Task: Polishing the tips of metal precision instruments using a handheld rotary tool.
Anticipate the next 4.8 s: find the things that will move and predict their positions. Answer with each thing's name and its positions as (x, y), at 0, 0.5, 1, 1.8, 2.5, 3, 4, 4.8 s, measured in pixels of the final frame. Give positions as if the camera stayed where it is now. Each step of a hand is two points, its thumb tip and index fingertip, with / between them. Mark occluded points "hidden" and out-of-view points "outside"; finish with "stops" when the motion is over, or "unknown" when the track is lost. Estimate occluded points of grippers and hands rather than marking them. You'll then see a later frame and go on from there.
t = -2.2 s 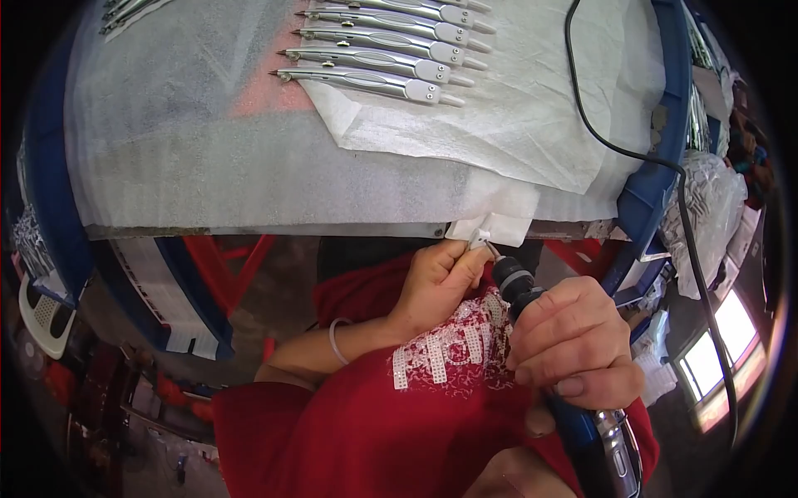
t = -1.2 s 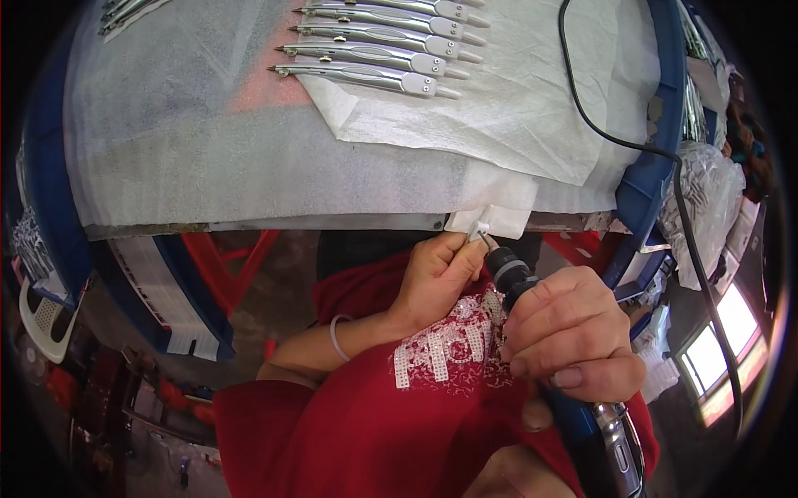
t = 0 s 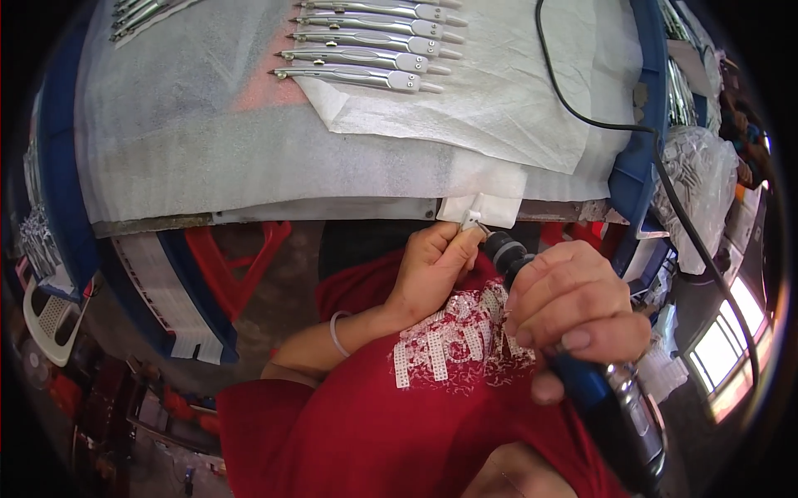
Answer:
black and blue corded rotary tool: (581, 364) (585, 197) (657, 276) (617, 228) (606, 241) (607, 248) (610, 240) (604, 286)
silver drafting compass with white head: (465, 230) (467, 264) outside hidden hidden hidden hidden (441, 84)
left hand: (476, 231)/(482, 250) (465, 227)/(491, 270) (208, 14)/outside unknown
right hand: (529, 398)/(583, 338) (530, 237)/(521, 176) (605, 303)/(611, 220) (546, 253)/(568, 183) (539, 267)/(565, 201) (548, 274)/(567, 204) (555, 262)/(575, 197) (547, 303)/(568, 239)

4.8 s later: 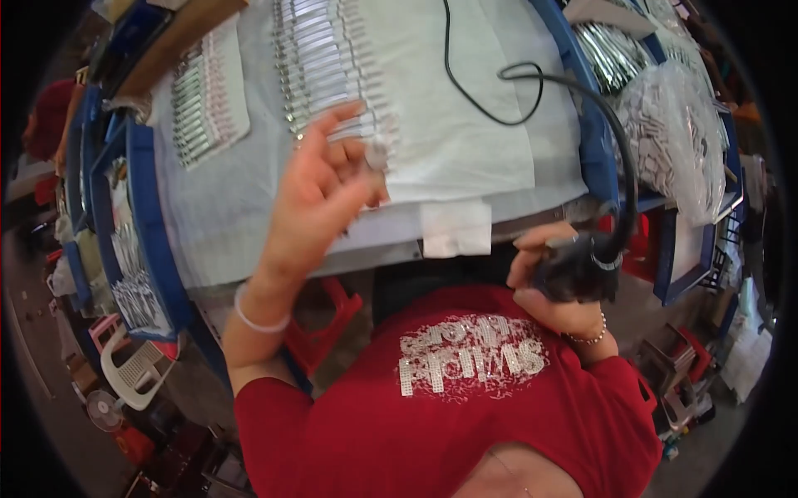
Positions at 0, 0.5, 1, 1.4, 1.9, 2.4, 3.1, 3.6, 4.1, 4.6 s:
black and blue corded rotary tool: (574, 271) (523, 237) (520, 235) (495, 228) (545, 297) (493, 335) (475, 329) (472, 328) (489, 330) (484, 322)
silver drafting compass with white head: (368, 172) (450, 287) (454, 272) (453, 271) (461, 264) stops
left hand: (374, 183)/(356, 110) (453, 276)/(471, 271) (440, 247)/(472, 265) (442, 249)/(469, 272) (467, 261)/(484, 264) (470, 266)/(485, 267) stops
right hand: (518, 300)/(523, 242) (486, 269)/(491, 232) (491, 266)/(492, 229) (466, 264)/(469, 223) (524, 342)/(547, 256) (464, 376)/(489, 326) (460, 343)/(464, 324) (452, 349)/(464, 319) (461, 366)/(481, 320) (466, 342)/(478, 315)

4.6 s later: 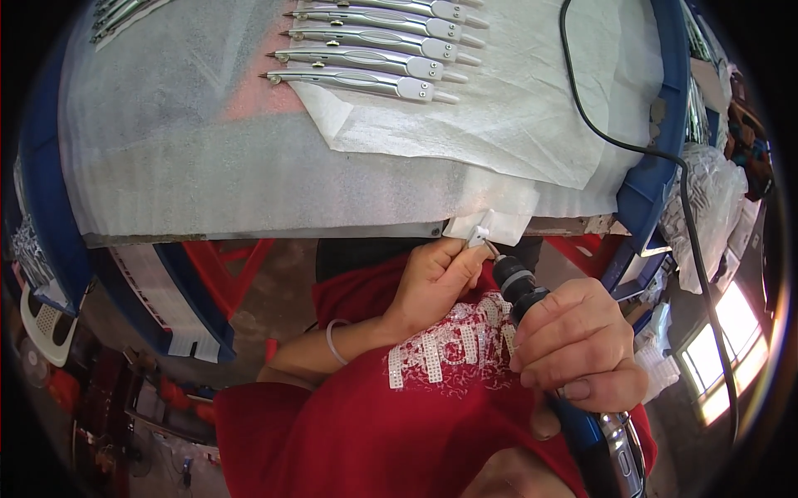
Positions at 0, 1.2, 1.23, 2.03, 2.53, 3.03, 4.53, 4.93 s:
black and blue corded rotary tool: (574, 396) (564, 399) (563, 397) (578, 398) (583, 403) (596, 230) (632, 268) (629, 255)
silver drafting compass with white head: (470, 245) (471, 244) (472, 243) (469, 244) (469, 243) (472, 294) hidden hidden
left hand: (481, 249)/(493, 260) (479, 248)/(490, 261) (479, 246)/(488, 264) (480, 246)/(491, 259) (480, 243)/(488, 257) (484, 266)/(497, 282) unknown
right hand: (541, 410)/(569, 388) (522, 420)/(559, 397) (521, 420)/(557, 395) (531, 423)/(580, 392) (527, 426)/(583, 383) (538, 273)/(547, 210) (560, 287)/(594, 223) (556, 276)/(587, 212)

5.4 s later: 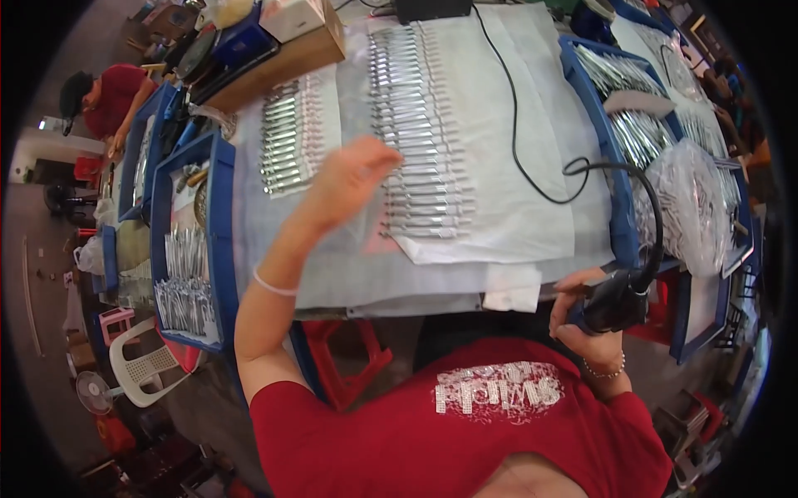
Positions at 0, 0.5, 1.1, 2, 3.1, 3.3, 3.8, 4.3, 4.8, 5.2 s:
black and blue corded rotary tool: (610, 305) (610, 336) (600, 337) (571, 311) (565, 317) (560, 317) (592, 319) (555, 352) (548, 350) (538, 348)
silver drafting compass with white head: (425, 232) (424, 229) (431, 222) (501, 329) (503, 325) (504, 323) (509, 321) stops
left hand: (383, 165)/(389, 158) (432, 236)/(429, 229) (413, 234)/(416, 227) (495, 304)/(524, 322) (495, 305)/(519, 325) (497, 310)/(522, 324) (516, 318)/(529, 324) stops
right hand: (554, 333)/(564, 283) (562, 363)/(571, 317) (552, 366)/(560, 317) (534, 332)/(538, 297) (526, 335)/(532, 301) (520, 336)/(527, 305) (548, 341)/(561, 287) (542, 382)/(562, 343) (540, 373)/(552, 347) (516, 370)/(535, 350)

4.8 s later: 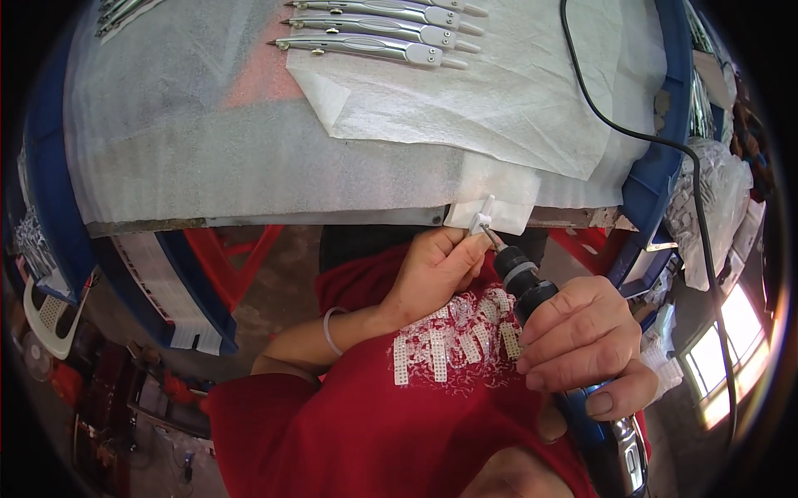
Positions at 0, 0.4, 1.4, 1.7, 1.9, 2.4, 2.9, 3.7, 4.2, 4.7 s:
black and blue corded rotary tool: (577, 392) (568, 392) (586, 389) (584, 388) (580, 388) (579, 383) (580, 390) (587, 397) (583, 381) (637, 388)
right hand: (554, 419)/(591, 401) (524, 417)/(562, 391) (536, 422)/(599, 391) (537, 416)/(586, 387) (546, 401)/(572, 381) (551, 394)/(572, 379) (529, 427)/(590, 393) (532, 433)/(606, 389) (538, 413)/(586, 377) (583, 402)/(667, 328)

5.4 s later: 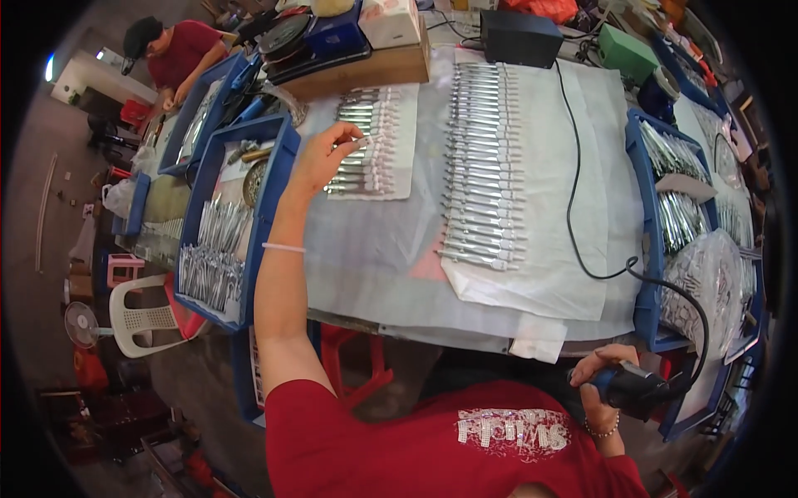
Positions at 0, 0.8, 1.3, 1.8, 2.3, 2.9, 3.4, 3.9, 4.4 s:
black and blue corded rotary tool: (627, 387) (614, 369) (614, 359) (613, 402) (637, 426) (643, 421) (634, 402) (637, 396) (623, 402)
silver drafting compass with white head: (353, 144) (370, 99) (372, 94) stops
left hand: (356, 148)/(358, 140) (367, 101)/(370, 96) (370, 96)/(373, 91) outside/(665, 489) unknown
right hand: (579, 386)/(605, 352) (567, 369)/(593, 334) (566, 359)/(593, 325) (558, 407)/(586, 365) (580, 426)/(610, 388) (606, 426)/(632, 377) (589, 406)/(613, 362) (587, 398)/(614, 356) (571, 404)/(598, 359)

